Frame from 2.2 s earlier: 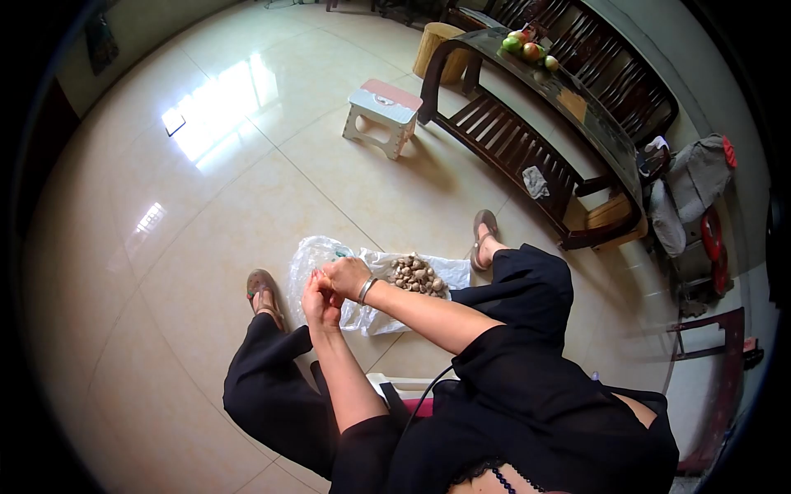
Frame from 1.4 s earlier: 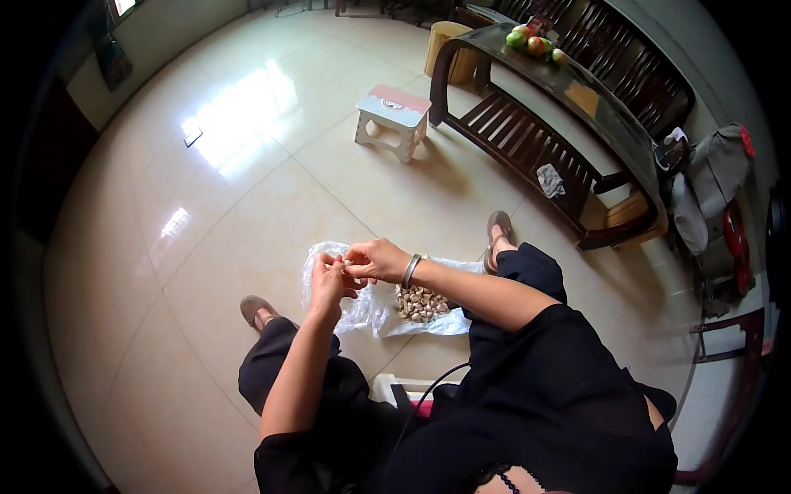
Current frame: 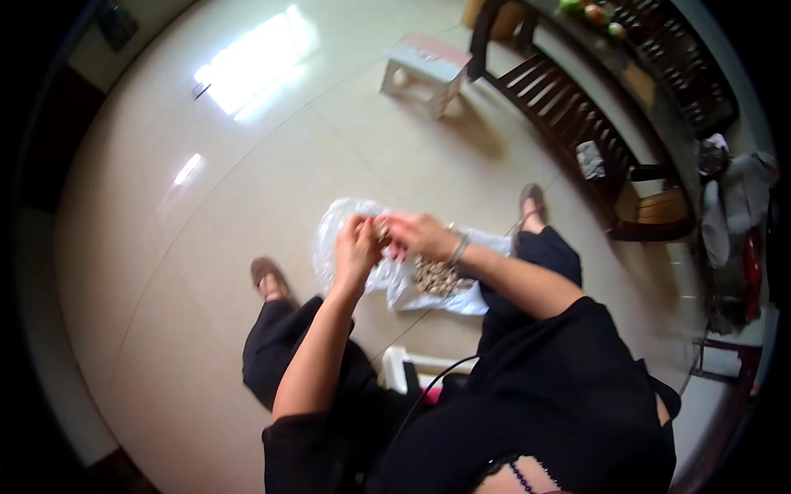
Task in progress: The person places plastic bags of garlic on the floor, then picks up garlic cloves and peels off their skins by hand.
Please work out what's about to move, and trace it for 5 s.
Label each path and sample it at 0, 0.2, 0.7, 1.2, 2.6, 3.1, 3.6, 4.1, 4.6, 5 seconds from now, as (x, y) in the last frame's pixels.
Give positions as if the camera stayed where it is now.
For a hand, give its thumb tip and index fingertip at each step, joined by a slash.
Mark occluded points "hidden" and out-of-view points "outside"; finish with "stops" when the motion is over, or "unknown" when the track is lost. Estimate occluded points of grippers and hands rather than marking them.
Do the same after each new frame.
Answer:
garlic clove: (382, 231) (376, 230) (363, 231) (345, 224) (364, 224) (351, 227) (361, 227) (366, 227) (373, 229) (367, 226)
left hand: (369, 219)/(376, 227) (366, 220)/(374, 226) (353, 224)/(357, 225) (336, 223)/(345, 217) (361, 220)/(368, 221) (349, 229)/(348, 227) (350, 234)/(356, 225) (355, 231)/(360, 225) (363, 237)/(371, 228) (359, 230)/(360, 221)
right hand: (389, 228)/(375, 225) (390, 226)/(378, 223) (382, 221)/(373, 219) (381, 218)/(369, 215) (377, 220)/(374, 218) (364, 225)/(357, 221) (372, 223)/(365, 226) (375, 221)/(367, 227) (380, 224)/(377, 228) (378, 220)/(375, 223)

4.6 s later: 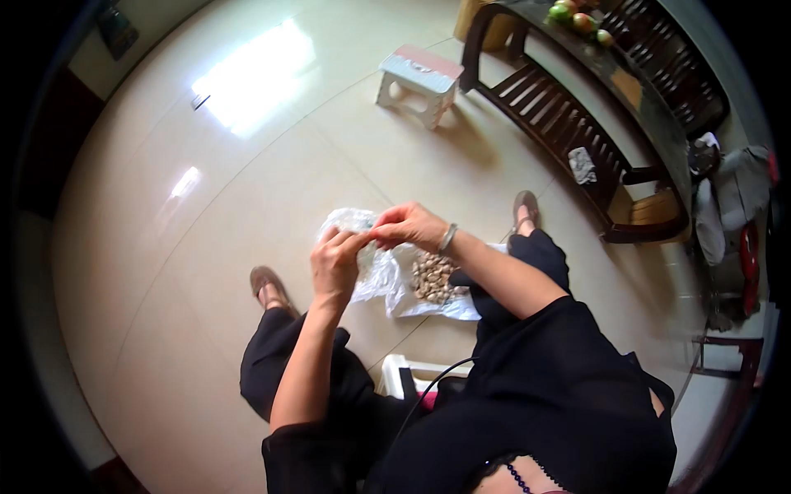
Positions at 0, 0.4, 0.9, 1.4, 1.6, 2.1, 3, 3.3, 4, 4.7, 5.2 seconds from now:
garlic clove: (371, 235) (365, 231) (346, 231) (334, 228) (336, 226) (342, 225) (362, 226) (365, 221) (356, 218) stops
left hand: (362, 242)/(370, 233) (358, 235)/(359, 227) (339, 231)/(344, 227) (330, 227)/(332, 223) (330, 227)/(333, 222) (337, 233)/(336, 228) (357, 227)/(359, 222) (362, 227)/(365, 217) (356, 224)/(358, 213) (358, 229)/(355, 218) (351, 228)/(347, 223)
right hand: (378, 229)/(375, 234) (376, 226)/(373, 229) (363, 227)/(360, 230) (358, 232)/(358, 237) (355, 242)/(357, 243) (354, 223)/(349, 223) (367, 226)/(368, 232) (373, 222)/(372, 228) (364, 223)/(363, 220) (366, 226)/(362, 223) (371, 218)/(363, 219)

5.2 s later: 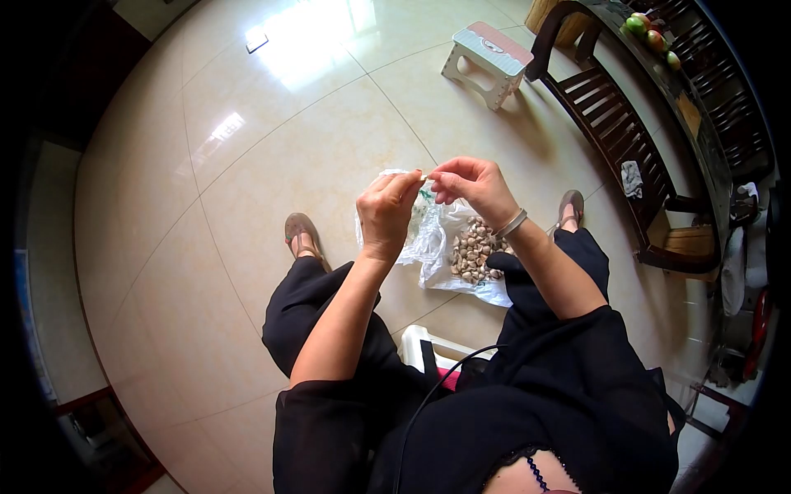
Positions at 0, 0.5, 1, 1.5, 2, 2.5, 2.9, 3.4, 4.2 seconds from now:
garlic clove: (423, 177) (425, 182) (427, 183) (428, 187) stops
left hand: (420, 182)/(417, 177) (418, 187)/(419, 184) (420, 190)/(421, 182) (424, 191)/(425, 183) (426, 196)/(429, 185) stops
right hand: (443, 176)/(434, 176) (441, 181)/(432, 184) (443, 181)/(433, 186) (444, 184)/(435, 188) (445, 185)/(438, 192) (445, 184)/(440, 193) (444, 186)/(443, 192) stops

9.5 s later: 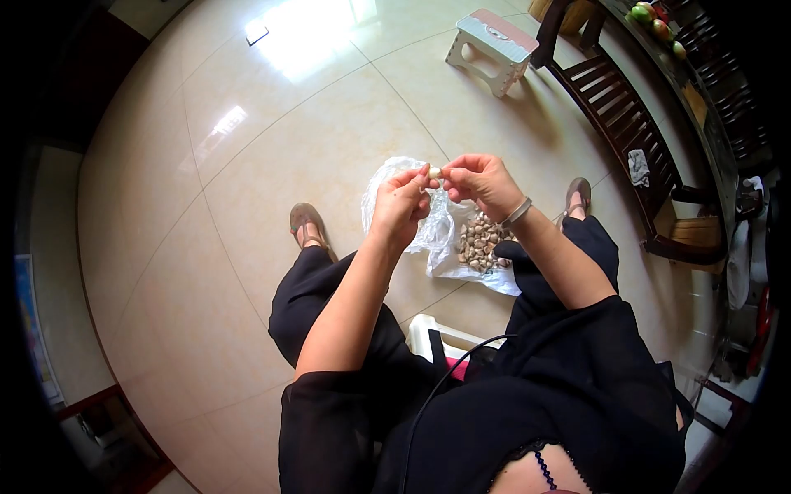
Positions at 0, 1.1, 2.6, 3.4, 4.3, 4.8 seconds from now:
garlic clove: (435, 172) (436, 170) (392, 171) (396, 177) stops
left hand: (425, 168)/(432, 172) (423, 169)/(431, 170) (381, 174)/(383, 169) (391, 176)/(396, 171) (392, 176)/(399, 168) (398, 175)/(404, 174)
right hand: (451, 170)/(446, 173) (452, 171)/(446, 171) (413, 188)/(415, 184) (400, 166)/(411, 175) (417, 166)/(410, 153) (414, 184)/(407, 171)

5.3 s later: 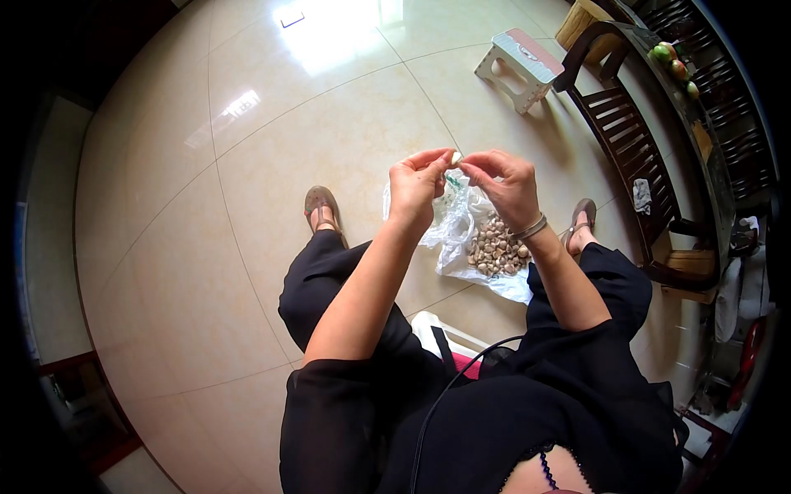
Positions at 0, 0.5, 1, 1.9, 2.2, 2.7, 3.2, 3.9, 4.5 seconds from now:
garlic clove: (455, 158) (455, 155) (457, 152) (460, 155) (458, 154) (475, 160) (507, 167) (519, 176) hidden
left hand: (449, 157)/(453, 153) (452, 152)/(452, 150) (452, 150)/(454, 148) (456, 154)/(456, 151) (450, 157)/(456, 148) (467, 163)/(475, 162) (507, 170)/(504, 177) (522, 176)/(521, 185) (437, 175)/(436, 190)
right hand: (468, 170)/(469, 160) (467, 165)/(463, 160) (470, 159)/(466, 158) (469, 160)/(469, 162) (478, 151)/(476, 152) (492, 154)/(482, 149) (516, 166)/(506, 170) (537, 186)/(526, 199) (516, 191)/(517, 199)

